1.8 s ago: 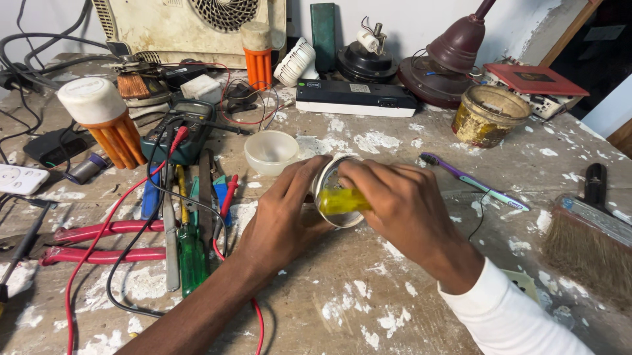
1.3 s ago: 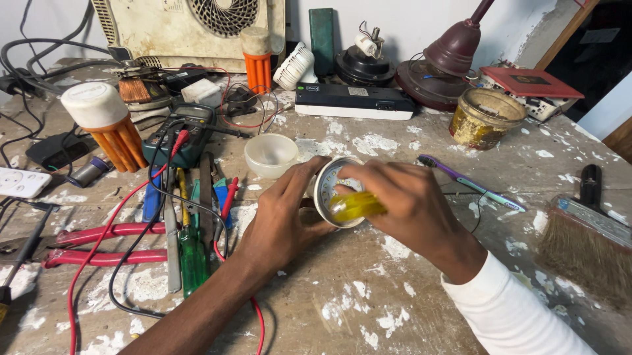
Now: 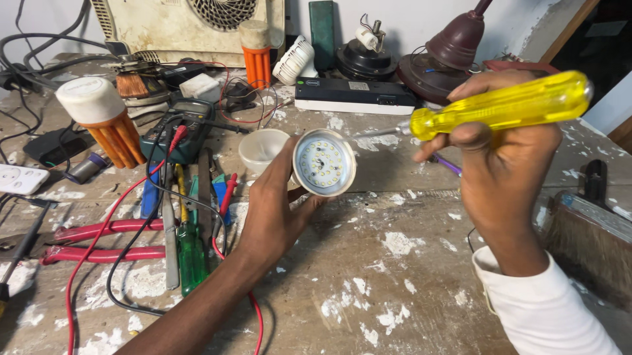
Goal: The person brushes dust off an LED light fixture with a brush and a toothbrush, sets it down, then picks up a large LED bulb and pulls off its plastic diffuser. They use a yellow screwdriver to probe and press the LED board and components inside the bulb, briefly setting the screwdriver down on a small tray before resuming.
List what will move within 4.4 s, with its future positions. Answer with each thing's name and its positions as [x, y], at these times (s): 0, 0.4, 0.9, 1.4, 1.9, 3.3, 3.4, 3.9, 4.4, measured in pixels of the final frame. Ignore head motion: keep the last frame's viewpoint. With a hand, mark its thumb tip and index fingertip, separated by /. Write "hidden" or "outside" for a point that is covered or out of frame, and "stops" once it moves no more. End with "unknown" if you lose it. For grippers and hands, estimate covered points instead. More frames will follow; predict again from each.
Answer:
yellow-handled screwdriver: [484, 111] [470, 144] [460, 146] [458, 146] [450, 165] [450, 146] [449, 136] [449, 137] [450, 112]
right hand: [461, 123]/[459, 102] [449, 170]/[453, 113] [435, 172]/[443, 123] [433, 173]/[444, 120] [406, 190]/[437, 131] [410, 156]/[531, 108] [416, 150]/[540, 102] [418, 151]/[513, 117] [444, 135]/[536, 78]

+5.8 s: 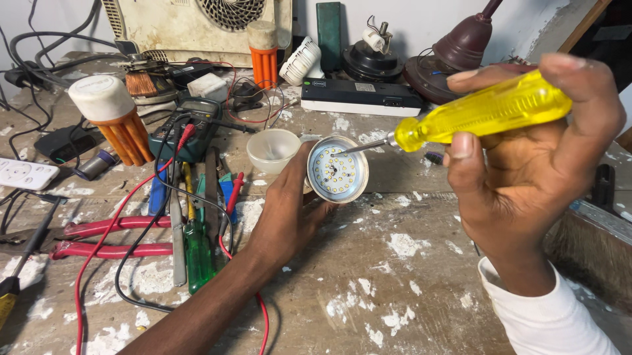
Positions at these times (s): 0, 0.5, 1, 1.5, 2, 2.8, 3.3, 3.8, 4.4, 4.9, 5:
yellow-handled screwdriver: [467, 115] [473, 115] [471, 126] [473, 132] [477, 119] [484, 127] [480, 126] [480, 117] [478, 96] [479, 106] [483, 115]
right hand: [449, 139]/[548, 93] [457, 131]/[559, 82] [451, 147]/[566, 96] [453, 143]/[566, 94] [453, 134]/[561, 87] [459, 126]/[566, 79] [449, 135]/[569, 90] [458, 132]/[566, 87] [459, 124]/[575, 73] stops

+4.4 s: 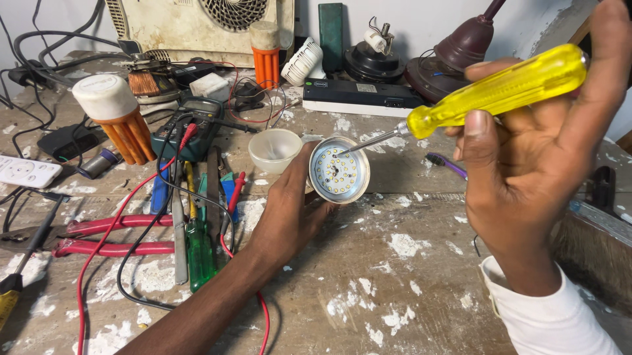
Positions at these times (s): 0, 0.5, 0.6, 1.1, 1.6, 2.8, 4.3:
LED bulb body with exposed LED board: [339, 171] [341, 173] [340, 172] [343, 173] [346, 177] [349, 184] [354, 190]
yellow-handled screwdriver: [479, 98] [480, 107] [484, 116] [485, 128] [488, 152] [376, 180] [385, 181]
left hand: [335, 206]/[317, 141] [334, 205]/[316, 140] [334, 205]/[316, 141] [334, 207]/[319, 143] [334, 209]/[324, 145] [341, 214]/[329, 149] [347, 220]/[337, 154]
right hand: [460, 125]/[576, 75] [460, 128]/[578, 77] [460, 129]/[577, 76] [462, 137]/[573, 85] [457, 163]/[548, 124] [362, 182]/[360, 161] [369, 195]/[362, 161]

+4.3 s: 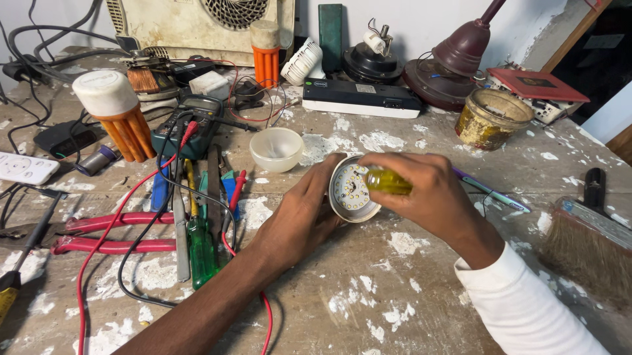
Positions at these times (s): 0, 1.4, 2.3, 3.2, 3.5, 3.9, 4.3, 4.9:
LED bulb body with exposed LED board: [354, 189] [348, 182] [346, 179] [348, 184] [349, 187] [343, 197] [333, 196] [333, 197]
yellow-handled screwdriver: [385, 180] [379, 175] [410, 175] [417, 182] [443, 210] [519, 254] [514, 291] [502, 285]
small metal screw: hidden hidden [359, 161] [360, 166] [399, 196] hidden hidden hidden
left hand: [346, 219]/[337, 153] [337, 216]/[327, 151] [337, 211]/[323, 146] [338, 216]/[328, 150] [334, 219]/[327, 154] [324, 228]/[323, 161] [314, 228]/[316, 160] [314, 230]/[318, 162]
right hand: [369, 194]/[363, 160] [353, 178]/[364, 165] [367, 169]/[369, 154] [370, 178]/[374, 160] [420, 216]/[410, 190] [495, 274]/[481, 249] [500, 309]/[485, 291] [491, 302]/[479, 273]

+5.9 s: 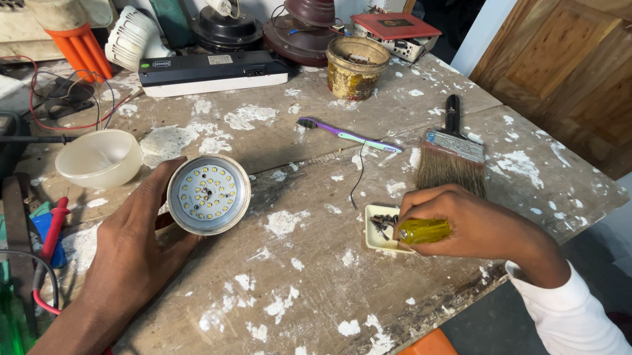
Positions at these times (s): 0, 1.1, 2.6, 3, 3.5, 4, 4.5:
LED bulb body with exposed LED board: [208, 194] [210, 194] [217, 188] [210, 187] [212, 186] [210, 184] [198, 172]
yellow-handled screwdriver: [423, 231] [420, 221] [315, 58] [256, 30] [291, 56] [289, 64] [295, 75]
left hand: [199, 235]/[173, 160] [201, 234]/[175, 161] [212, 227]/[174, 156] [222, 228]/[168, 147] [226, 225]/[168, 152] [224, 223]/[166, 151] [214, 209]/[151, 139]
right hand: [416, 252]/[394, 233] [409, 243]/[390, 224] [341, 1]/[342, 29] [239, 23]/[243, 8] [299, 28]/[293, 35] [290, 44]/[283, 39] [265, 62]/[289, 55]

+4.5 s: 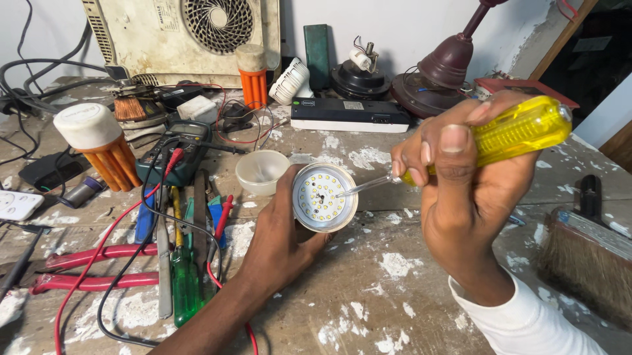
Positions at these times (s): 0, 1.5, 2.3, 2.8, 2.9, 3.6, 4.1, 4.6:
yellow-handled screwdriver: [474, 146] [470, 151] [472, 153] [474, 149] [475, 154] [471, 133] [458, 133] [462, 123]
right hand: [451, 133]/[470, 128] [429, 142]/[459, 139] [437, 149]/[460, 142] [448, 145]/[463, 134] [455, 146]/[467, 132] [456, 131]/[466, 121] [431, 146]/[441, 129] [417, 143]/[446, 95]

